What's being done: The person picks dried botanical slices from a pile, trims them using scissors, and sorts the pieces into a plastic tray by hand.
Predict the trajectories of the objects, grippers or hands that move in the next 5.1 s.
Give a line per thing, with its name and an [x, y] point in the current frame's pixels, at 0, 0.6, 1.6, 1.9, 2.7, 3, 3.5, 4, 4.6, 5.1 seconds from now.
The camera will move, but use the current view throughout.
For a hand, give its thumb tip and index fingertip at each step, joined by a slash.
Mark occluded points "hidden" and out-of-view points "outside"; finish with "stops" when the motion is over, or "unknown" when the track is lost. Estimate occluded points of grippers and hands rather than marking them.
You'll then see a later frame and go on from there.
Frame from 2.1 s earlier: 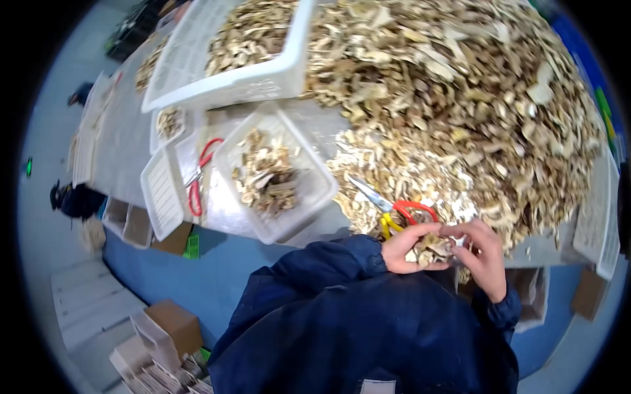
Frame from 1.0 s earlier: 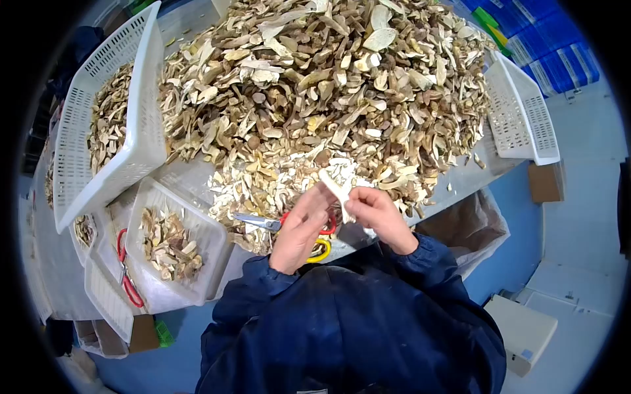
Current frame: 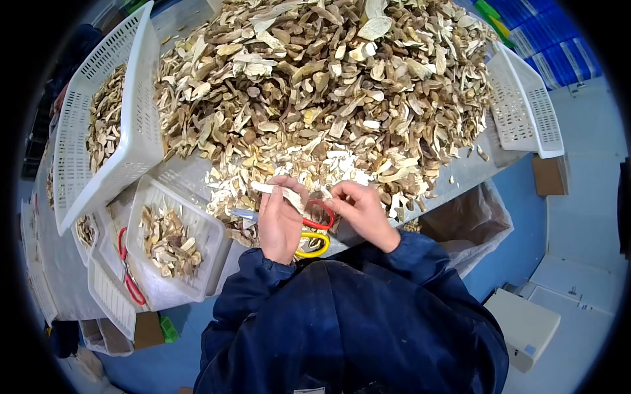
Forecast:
handful of white and yellow dried slices: [281, 194] [307, 223] [322, 226] [320, 219] [307, 221] [309, 222] [307, 253] [304, 239] [299, 236] [299, 236]
left hand: [275, 186]/[283, 177] [307, 193]/[324, 177] [320, 199]/[339, 188] [308, 196]/[329, 190] [319, 206]/[323, 200] [325, 214]/[326, 211] [320, 249]/[326, 244] [299, 220]/[313, 216] [292, 212]/[308, 202] [291, 209]/[309, 200]
right hand: [329, 203]/[332, 198] [359, 185]/[357, 178] [350, 190]/[349, 197] [354, 200]/[354, 201] [338, 214]/[339, 210] [336, 222]/[339, 222] [347, 159]/[350, 154] [345, 162]/[345, 160] [341, 158]/[346, 156] [322, 155]/[325, 145]

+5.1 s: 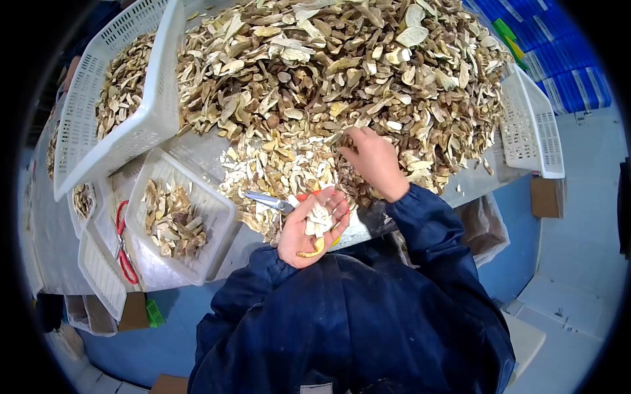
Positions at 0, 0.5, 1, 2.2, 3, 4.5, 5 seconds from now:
left hand: [312, 196]/[331, 189] [313, 194]/[333, 185] [310, 196]/[328, 193] [314, 201]/[333, 193] [311, 201]/[324, 200] [322, 210]/[337, 212] [312, 209]/[326, 212]
right hand: [345, 148]/[349, 138] [361, 172]/[349, 166] [336, 206]/[325, 192] [370, 169]/[366, 158] [372, 164]/[370, 159] [354, 165]/[354, 153] [320, 161]/[316, 158]

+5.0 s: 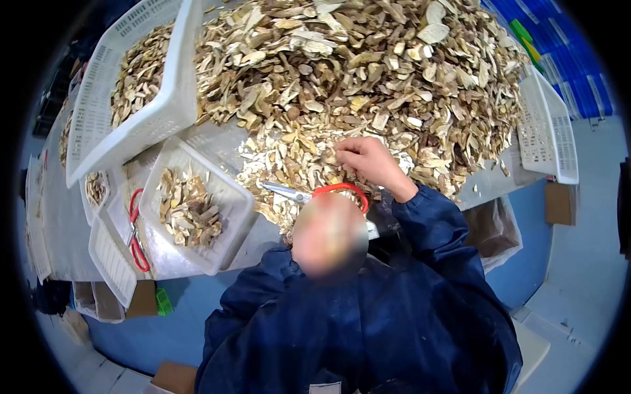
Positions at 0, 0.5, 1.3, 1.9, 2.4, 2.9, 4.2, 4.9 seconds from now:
handful of long pale dried slices: hidden hidden hidden [320, 156] [349, 185] [366, 226] stops
left hand: [331, 202]/[345, 205] [172, 203]/[167, 192] [315, 151]/[304, 143] [317, 166]/[316, 139] [326, 164]/[355, 159] [380, 208]/[385, 213] [375, 206]/[388, 202] [367, 200]/[382, 204]
right hand: [340, 154]/[336, 151] [382, 144]/[377, 140] [416, 181]/[417, 176] [400, 169]/[398, 163] [386, 183]/[384, 169] [427, 212]/[439, 206] [415, 198]/[421, 202] [404, 179]/[409, 171]

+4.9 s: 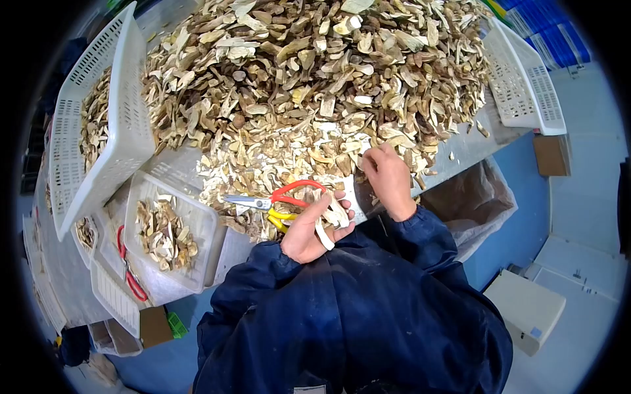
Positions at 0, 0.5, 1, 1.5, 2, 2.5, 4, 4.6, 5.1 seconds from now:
handful of long pale dried slices: [331, 218] [320, 219] [311, 207] [313, 200] [314, 202] [314, 204] [306, 201] [136, 259] hidden
left hand: [323, 194]/[341, 194] [317, 193]/[331, 199] [309, 187]/[322, 189] [309, 190]/[325, 179] [321, 200]/[325, 194] [319, 196]/[323, 192] [314, 191]/[319, 190] [130, 250]/[131, 243] [168, 240]/[159, 232]
right hand: [364, 162]/[368, 153] [365, 162]/[366, 156] [369, 162]/[374, 174] [358, 188]/[363, 198] [348, 193]/[356, 199] [343, 190]/[346, 197] [334, 199]/[335, 199] [356, 152]/[349, 151] [384, 143]/[379, 146]

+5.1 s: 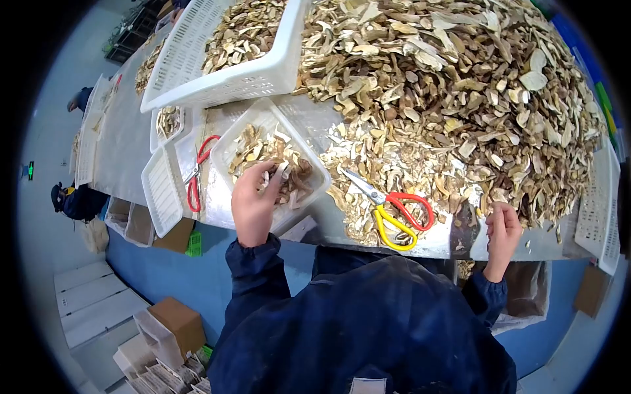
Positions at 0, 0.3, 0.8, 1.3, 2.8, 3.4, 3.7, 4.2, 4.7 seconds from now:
few cream and tan dried slices: hidden hidden [465, 220] [426, 226] [426, 233] [420, 237] [439, 216] [384, 211] [330, 194]
left hand: [276, 177]/[270, 164] [305, 179]/[307, 162] [438, 212]/[446, 206] [427, 205]/[441, 207] [432, 209]/[443, 216] [437, 219]/[443, 223] [441, 213]/[452, 205] [388, 207]/[396, 201] [330, 193]/[340, 189]
right hand: [497, 206]/[492, 206] [514, 217]/[510, 218] [468, 225]/[472, 224] [458, 207]/[467, 205] [507, 223]/[514, 217] [488, 209]/[493, 210] [456, 217]/[450, 220] [434, 216]/[435, 214] [413, 221]/[406, 190]

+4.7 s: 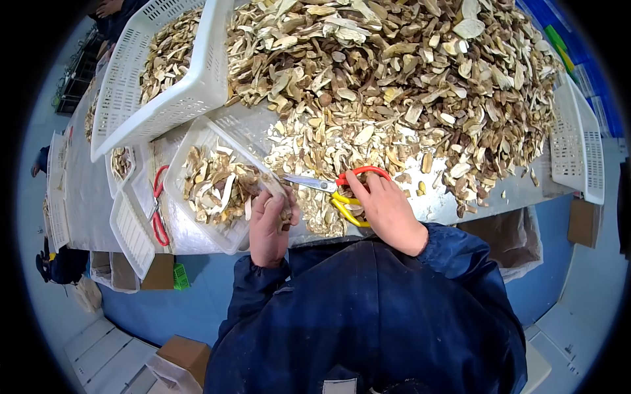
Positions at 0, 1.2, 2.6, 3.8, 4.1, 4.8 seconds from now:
scissors with red and yellow handles: [336, 188] [380, 225] [439, 209] [363, 172] stops
few small brown dried slices: hidden hidden hidden [380, 205] [396, 217] [405, 210]
left hand: [276, 195]/[286, 188] [334, 209]/[334, 205] [395, 161]/[404, 153] [391, 176]/[391, 184] [409, 197]/[419, 195] [406, 184]/[425, 185]
right hand: [372, 201]/[355, 172] [373, 248]/[383, 221] [429, 222]/[433, 211] [383, 194]/[384, 168] [461, 197]/[473, 185] [465, 194]/[469, 187]

